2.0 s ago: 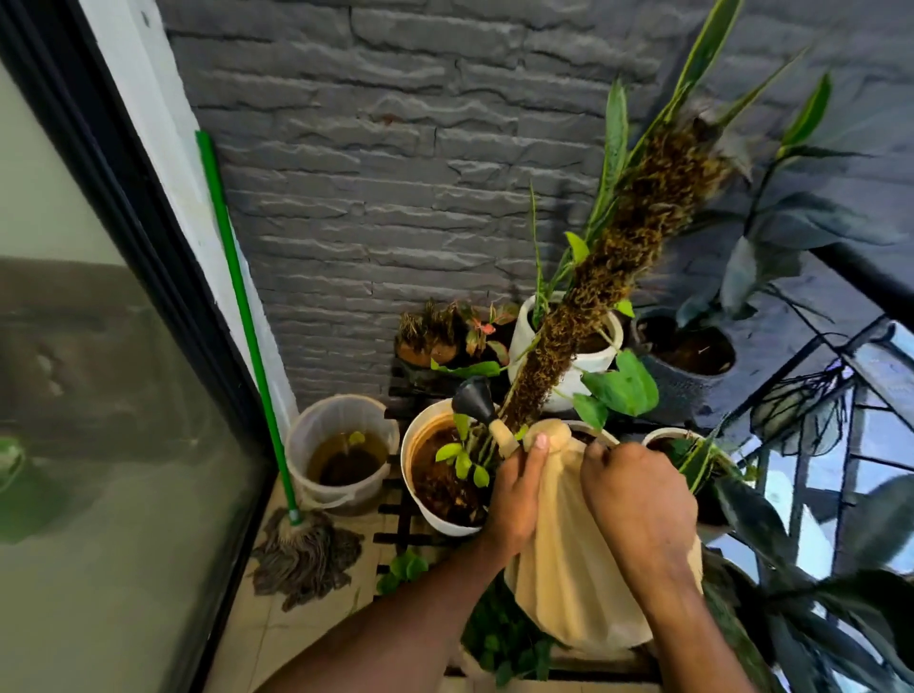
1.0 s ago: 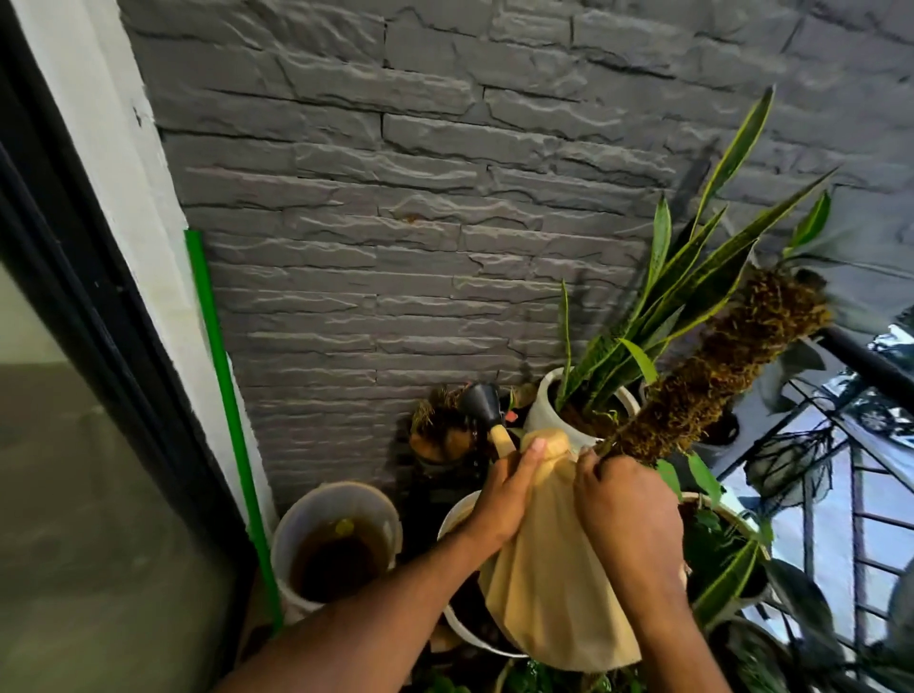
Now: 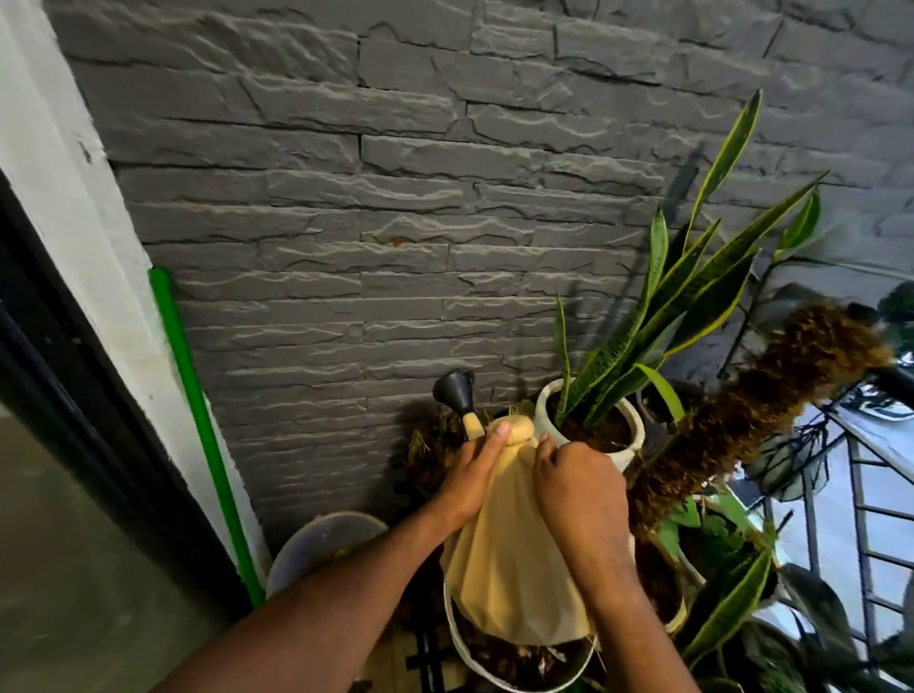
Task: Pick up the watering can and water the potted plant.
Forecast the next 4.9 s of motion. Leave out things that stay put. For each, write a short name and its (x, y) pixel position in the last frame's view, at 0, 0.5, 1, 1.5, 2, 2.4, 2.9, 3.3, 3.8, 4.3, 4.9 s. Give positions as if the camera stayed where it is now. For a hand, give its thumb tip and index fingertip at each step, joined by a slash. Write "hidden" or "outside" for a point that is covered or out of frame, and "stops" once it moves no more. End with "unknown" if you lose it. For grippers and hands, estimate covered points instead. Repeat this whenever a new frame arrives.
beige faceted watering can: (514, 540) (488, 483) (473, 466) (474, 464) (489, 465) (487, 461) (496, 434) (522, 417) (547, 397) (542, 379) (541, 381)
left hand: (508, 420)/(523, 428) (466, 394)/(491, 412) (454, 380)/(485, 404) (482, 366)/(505, 384) (493, 361)/(521, 384) (491, 362)/(516, 385) (536, 344)/(545, 370) (581, 316)/(577, 357) (602, 298)/(585, 325) (591, 315)/(581, 325) (596, 322)/(600, 328)
right hand: (545, 431)/(553, 484) (482, 396)/(500, 413) (468, 382)/(490, 395) (483, 376)/(499, 401) (496, 376)/(505, 400) (496, 378)/(502, 399) (520, 358)/(523, 390) (551, 343)/(534, 362) (570, 311)/(565, 312) (573, 295)/(572, 284) (584, 295)/(584, 286)

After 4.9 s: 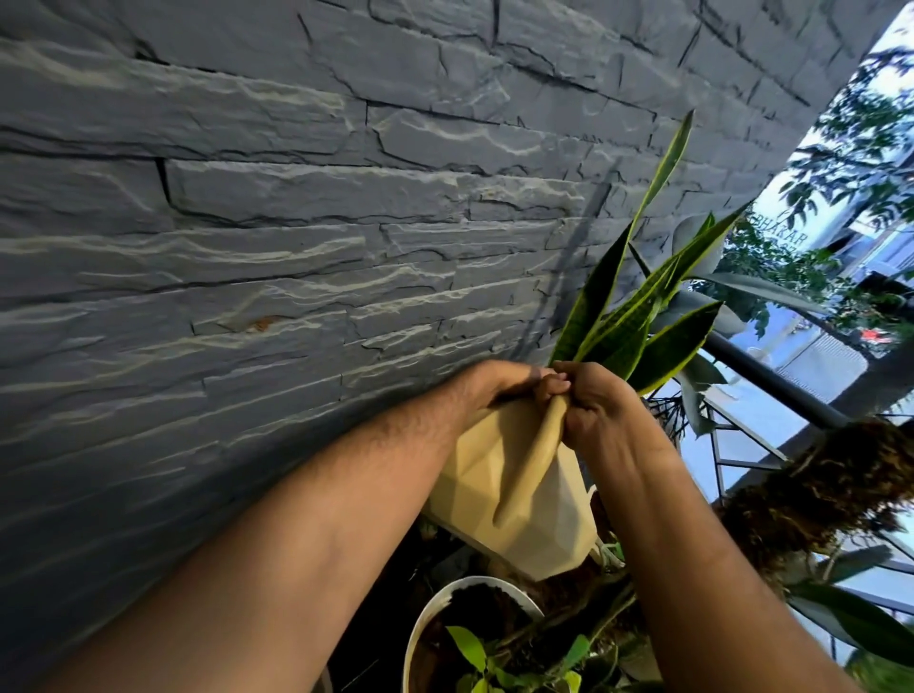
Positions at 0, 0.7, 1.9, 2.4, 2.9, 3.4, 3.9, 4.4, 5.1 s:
beige faceted watering can: (511, 483) (548, 558) outside outside outside outside (827, 458) (785, 415) (779, 400)
left hand: (554, 388)/(559, 395) (608, 426)/(577, 431) outside outside outside outside (772, 383)/(759, 381) (701, 369)/(731, 373) (700, 357)/(708, 356)
right hand: (546, 367)/(555, 364) (572, 474)/(585, 535) outside outside outside outside (816, 404)/(826, 415) (749, 364)/(765, 370) (734, 346)/(755, 345)

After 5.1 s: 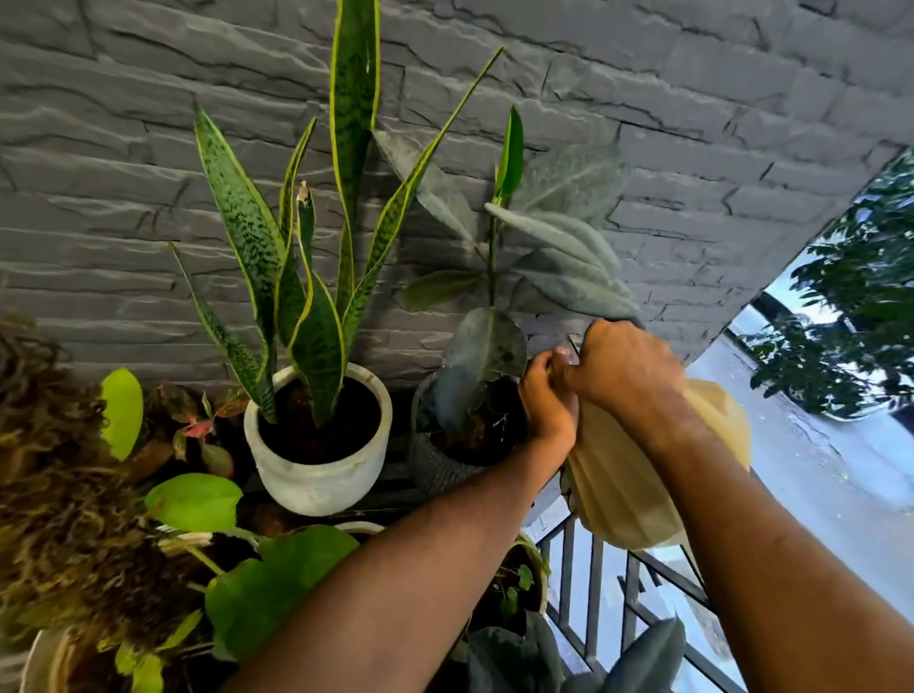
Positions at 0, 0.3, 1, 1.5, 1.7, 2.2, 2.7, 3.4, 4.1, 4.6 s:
beige faceted watering can: (636, 460) (639, 466) (620, 539) (622, 598) (615, 636) outside outside outside hidden hidden
left hand: (556, 363)/(572, 366) (566, 390)/(564, 361) (616, 404)/(616, 418) (677, 466)/(670, 463) (699, 499)/(691, 487) (591, 689)/(601, 630) outside unknown
right hand: (562, 346)/(597, 353) (561, 349)/(596, 359) (638, 437)/(659, 473) (684, 515)/(675, 510) (699, 558)/(695, 542) outside outside outside unknown

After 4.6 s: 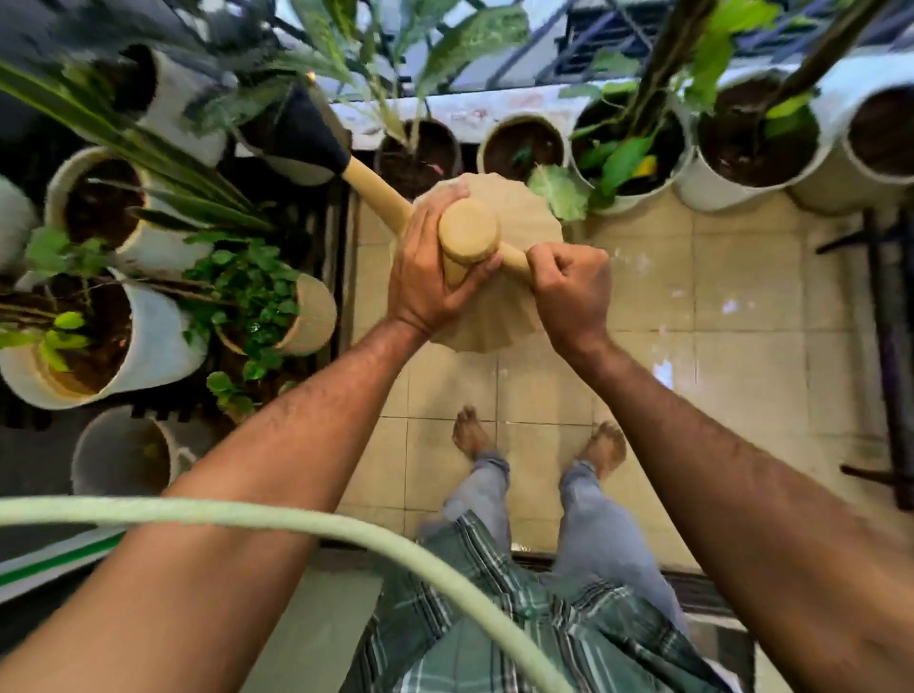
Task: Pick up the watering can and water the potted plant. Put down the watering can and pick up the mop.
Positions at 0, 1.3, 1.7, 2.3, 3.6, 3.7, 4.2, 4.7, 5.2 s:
beige faceted watering can: (483, 264) outside outside outside outside stops
left hand: (495, 249)/(458, 193) outside outside outside outside outside outside outside outside
right hand: (538, 247)/(552, 285) outside outside outside outside outside outside outside outside

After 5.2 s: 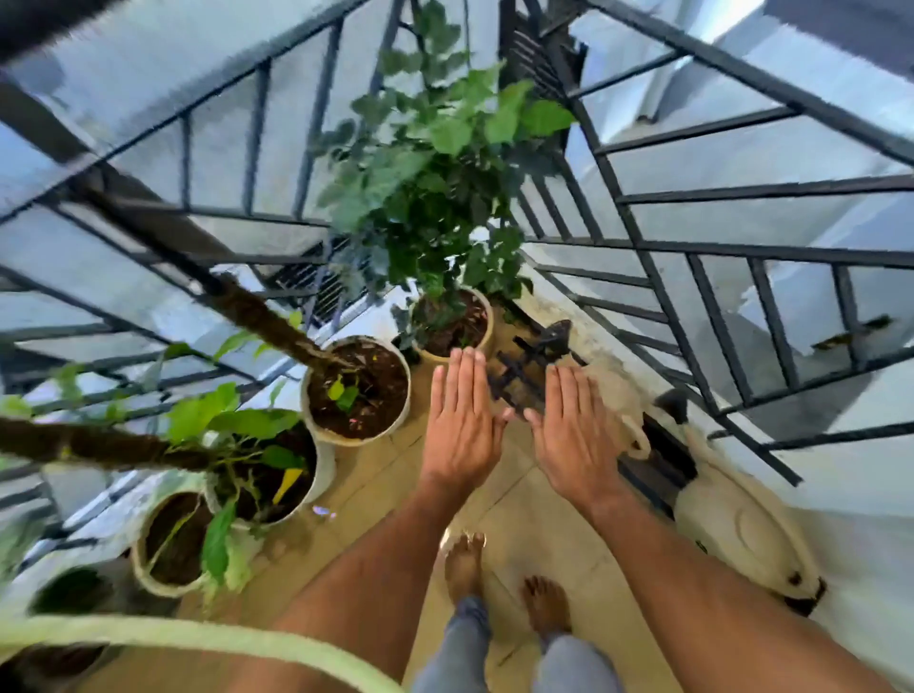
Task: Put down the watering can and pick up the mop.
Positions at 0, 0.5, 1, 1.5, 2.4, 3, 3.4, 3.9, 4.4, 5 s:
left hand: (506, 408)/(474, 360) (376, 498)/(312, 467) outside unknown
right hand: (532, 407)/(560, 371) (413, 466)/(421, 404) outside outside unknown

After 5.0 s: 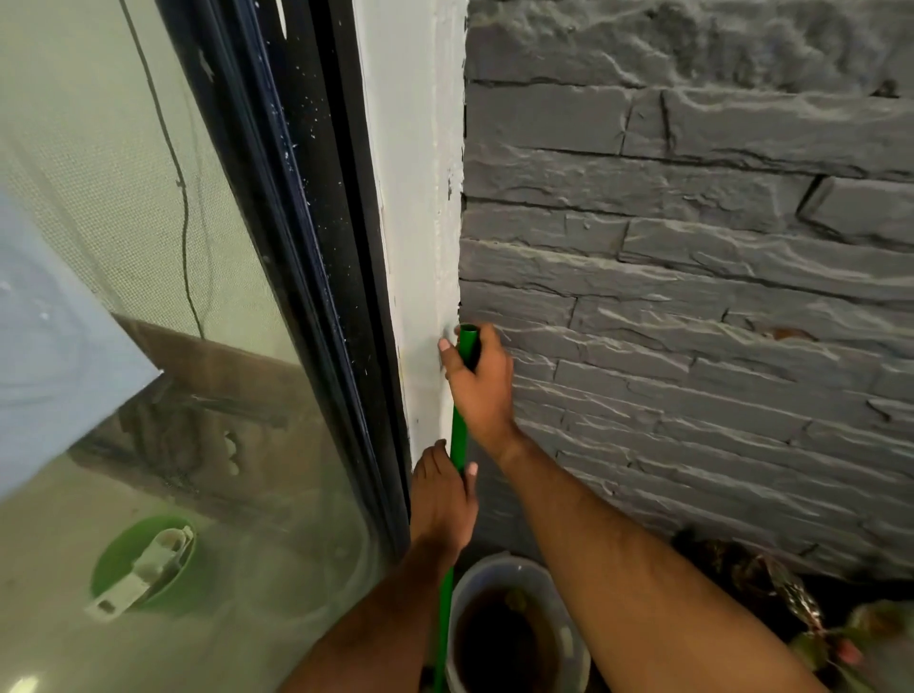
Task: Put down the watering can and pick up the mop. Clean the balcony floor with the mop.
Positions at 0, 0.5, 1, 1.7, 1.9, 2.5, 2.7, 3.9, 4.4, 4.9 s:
green-handled string mop: (453, 514) (467, 569) (463, 656) outside outside outside outside outside outside outside
left hand: (472, 461)/(449, 446) (497, 557)/(496, 570) outside outside outside outside outside outside unknown
right hand: (444, 341)/(454, 338) (436, 443)/(436, 476) outside outside outside unknown

